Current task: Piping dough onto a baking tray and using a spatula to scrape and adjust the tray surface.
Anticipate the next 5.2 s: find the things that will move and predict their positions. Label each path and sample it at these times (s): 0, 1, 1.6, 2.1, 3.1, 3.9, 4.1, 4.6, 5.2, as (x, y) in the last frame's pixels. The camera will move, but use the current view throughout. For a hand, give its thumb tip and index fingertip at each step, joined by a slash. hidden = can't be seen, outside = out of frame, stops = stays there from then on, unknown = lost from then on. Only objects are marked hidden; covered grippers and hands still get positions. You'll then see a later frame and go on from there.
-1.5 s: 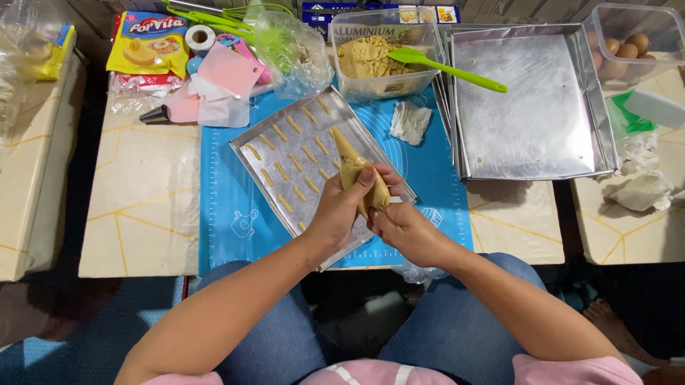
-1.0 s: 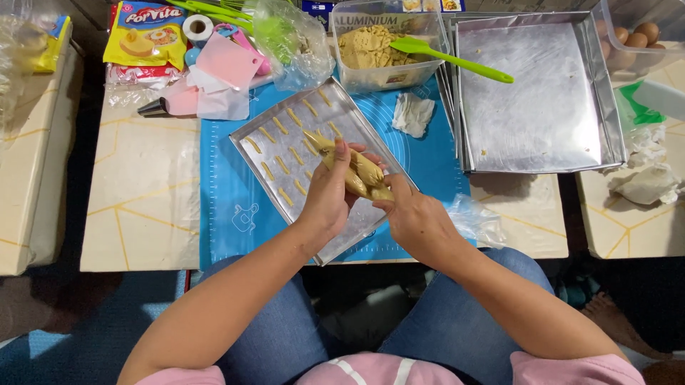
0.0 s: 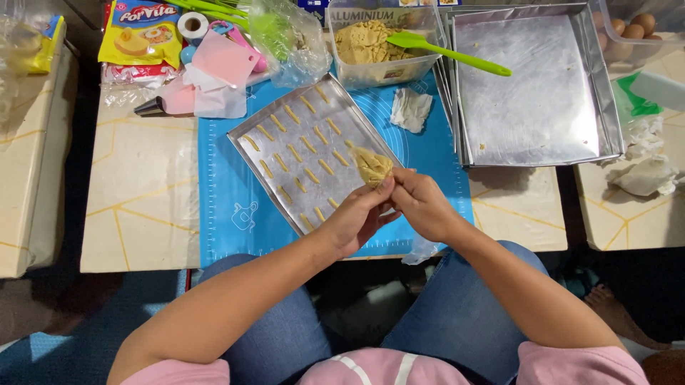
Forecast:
piping bag filled with dough: (377, 172) (341, 156) (355, 141) (405, 180) (382, 210) (375, 204) stops
left hand: (396, 172)/(404, 180) (343, 157)/(347, 165) (358, 154)/(360, 175) (401, 227)/(415, 248) (359, 291)/(373, 278) (365, 296)/(375, 281) (364, 297)/(374, 282) (376, 298)/(375, 282) (382, 299)/(376, 281)
right hand: (392, 180)/(385, 197) (358, 220)/(371, 234) (375, 186)/(352, 202) (380, 197)/(382, 167) (368, 220)/(377, 205) (364, 209)/(376, 202) (364, 209)/(377, 202) (362, 208)/(375, 199) (366, 211)/(379, 204)

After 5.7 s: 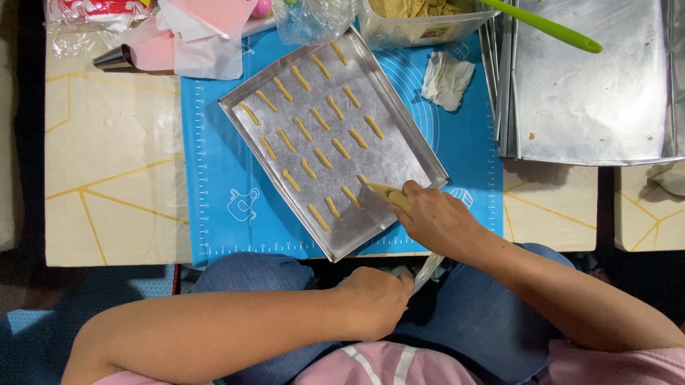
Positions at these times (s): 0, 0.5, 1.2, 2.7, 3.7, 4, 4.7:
piping bag filled with dough: (400, 200) (402, 202) (404, 205) (417, 192) stops
right hand: (392, 210)/(408, 205) (394, 213)/(411, 210) (395, 217)/(411, 210) (406, 200)/(422, 198) (403, 196)/(416, 194) (404, 199)/(419, 197) (409, 203)/(423, 202)

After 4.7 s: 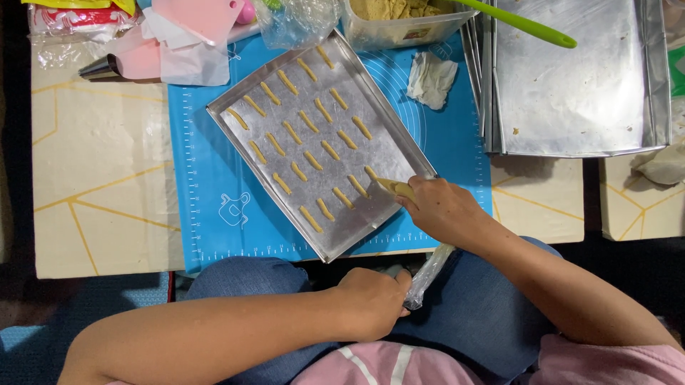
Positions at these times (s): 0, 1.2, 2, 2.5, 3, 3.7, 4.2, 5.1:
piping bag filled with dough: (405, 191) (421, 194) (422, 170) (418, 171) (421, 174) (425, 179) (427, 182) (481, 184)
left hand: (406, 312)/(395, 291) (409, 313)/(399, 294) (431, 309)/(415, 295) (429, 309)/(413, 294) (429, 310)/(414, 295) (428, 312)/(412, 296) (428, 312)/(412, 299) (430, 303)/(413, 286)
right hand: (399, 201)/(413, 200) (408, 203)/(424, 203) (409, 177)/(423, 177) (407, 179)/(420, 177) (410, 180)/(421, 176) (415, 187)/(426, 186) (417, 188)/(430, 194) (446, 189)/(466, 201)

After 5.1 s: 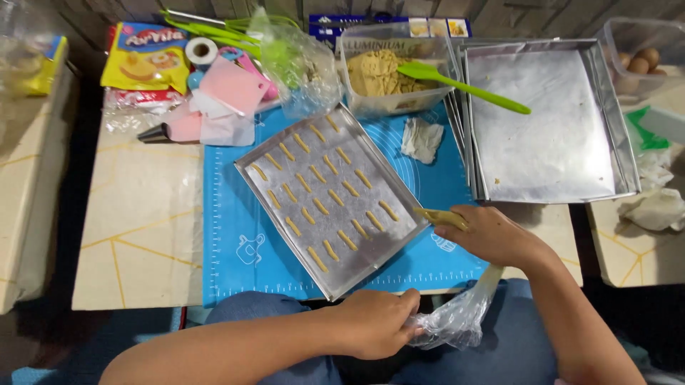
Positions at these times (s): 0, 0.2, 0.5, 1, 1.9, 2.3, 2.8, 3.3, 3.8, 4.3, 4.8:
piping bag filled with dough: (455, 221) (460, 220) (466, 228) (476, 226) (434, 198) (462, 213) stops
metal baking tray with dough strips: (332, 199) (332, 199) (338, 200) (337, 195) (329, 193) (326, 198) (329, 205) (293, 180) (365, 163) (359, 167) (362, 170)
green silicone spatula: (461, 86) (461, 86) (461, 86) (461, 86) (461, 86) (464, 84) (467, 79) (530, 16) (542, 188) (439, 210) (444, 206)
left hand: (421, 332)/(407, 319) (419, 322)/(403, 291) (257, 210)/(254, 216) (272, 213)/(267, 217) (267, 209)/(258, 210) (261, 208)/(247, 200) (271, 191)/(257, 178) (210, 197)/(227, 184) (294, 159)/(294, 186) (285, 163)/(293, 188) (288, 165)/(299, 187)
right hand: (434, 229)/(452, 240) (444, 230)/(458, 233) (452, 234)/(461, 234) (460, 229)/(468, 219) (425, 206)/(431, 171) (470, 91)/(484, 67) (468, 89)/(450, 66) outside/(555, 7) (593, 254)/(594, 255) (452, 292)/(470, 268) (450, 275)/(468, 256)

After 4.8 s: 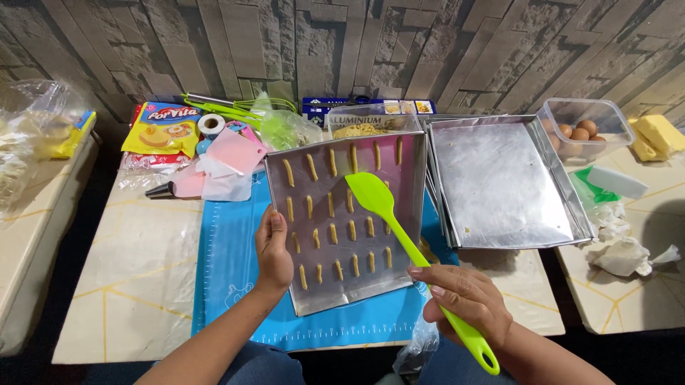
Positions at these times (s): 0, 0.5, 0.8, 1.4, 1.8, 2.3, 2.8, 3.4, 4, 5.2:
green silicone spatula: (409, 245) (417, 249) (436, 234) (438, 236) (453, 225) (457, 224) (469, 221) (466, 230) (460, 239) (420, 264)
right hand: (419, 309)/(430, 286) (446, 313)/(446, 290) (463, 301)/(459, 284) (464, 297)/(457, 278) (508, 289)/(499, 278) (514, 274)/(508, 269) (530, 298)/(521, 282) (498, 298)/(505, 280) (501, 313)/(509, 288) (446, 339)/(445, 306)

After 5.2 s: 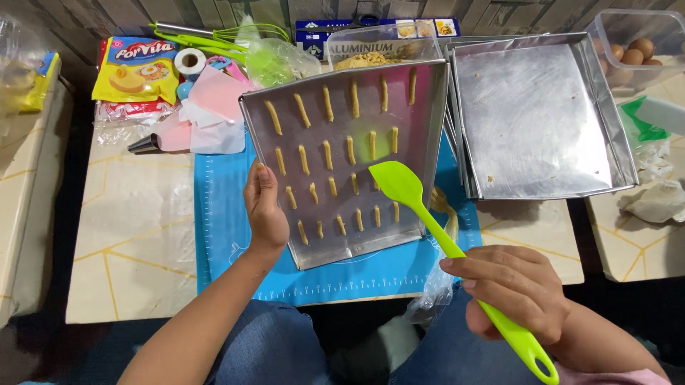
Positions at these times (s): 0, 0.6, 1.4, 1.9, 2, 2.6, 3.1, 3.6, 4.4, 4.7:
green silicone spatula: (440, 235) (436, 232) (462, 224) (425, 246) (421, 246) (415, 247) (392, 255) (390, 257) (363, 265) (360, 264)
left hand: (264, 169)/(273, 194) (263, 169)/(275, 191) (263, 169)/(276, 190) (264, 169)/(272, 196) (264, 169)/(273, 195) (267, 169)/(277, 192) (268, 170)/(280, 191) (270, 170)/(287, 182) (274, 173)/(286, 155) (275, 174)/(288, 161)
right hand: (469, 322)/(468, 283) (464, 322)/(461, 280) (502, 282)/(495, 267) (446, 331)/(445, 290) (443, 332)/(442, 290) (442, 340)/(440, 295) (409, 348)/(413, 305) (411, 355)/(415, 313) (380, 361)/(386, 325) (376, 362)/(382, 325)

